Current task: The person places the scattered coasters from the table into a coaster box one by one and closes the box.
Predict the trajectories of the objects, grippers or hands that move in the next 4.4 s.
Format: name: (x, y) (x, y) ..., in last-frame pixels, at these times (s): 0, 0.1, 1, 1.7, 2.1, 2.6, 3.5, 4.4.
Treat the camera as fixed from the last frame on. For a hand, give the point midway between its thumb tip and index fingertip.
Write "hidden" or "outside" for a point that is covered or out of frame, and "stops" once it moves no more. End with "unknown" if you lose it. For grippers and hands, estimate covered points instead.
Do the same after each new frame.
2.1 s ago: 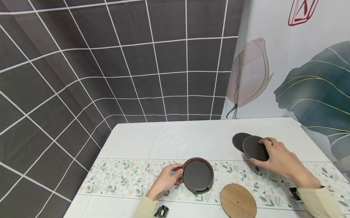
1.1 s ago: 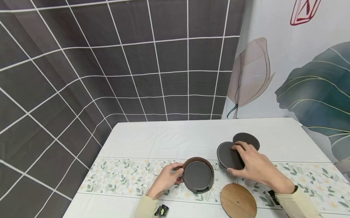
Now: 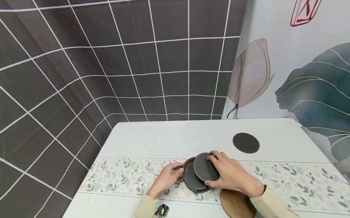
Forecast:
round dark gray coaster: (207, 167) (206, 167) (197, 171) (197, 172) stops
right hand: (209, 171) (207, 171) (198, 175) (198, 178) (197, 178) (199, 173) (226, 146) (241, 140)

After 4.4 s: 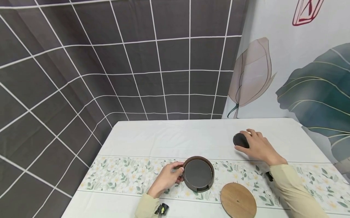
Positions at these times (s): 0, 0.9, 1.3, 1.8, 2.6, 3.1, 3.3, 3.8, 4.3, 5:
round dark gray coaster: (243, 141) (244, 142) (243, 143) (241, 143) (235, 146) (229, 147) (225, 149) (214, 153) (204, 159) (199, 166)
right hand: (241, 140) (245, 143) (245, 145) (243, 145) (236, 148) (230, 150) (226, 152) (215, 157) (204, 162) (199, 170)

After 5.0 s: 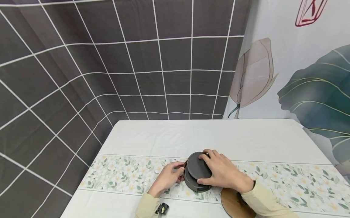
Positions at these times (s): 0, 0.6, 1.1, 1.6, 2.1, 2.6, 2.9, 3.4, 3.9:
round dark gray coaster: (200, 166) (198, 169) (197, 171) stops
round wooden lid: (237, 203) (237, 203) (237, 203) (237, 203) (237, 203) (237, 203) (237, 203) (235, 203) (234, 196)
right hand: (200, 170) (198, 174) (197, 176) (198, 178) (207, 178) (220, 186) (226, 196) (227, 205) (227, 197)

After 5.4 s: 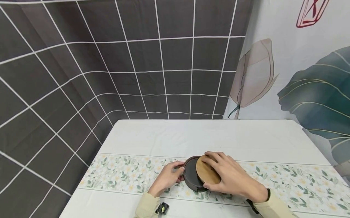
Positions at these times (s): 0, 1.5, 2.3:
round wooden lid: (209, 170) (197, 170) (196, 171)
right hand: (204, 172) (193, 173) (193, 175)

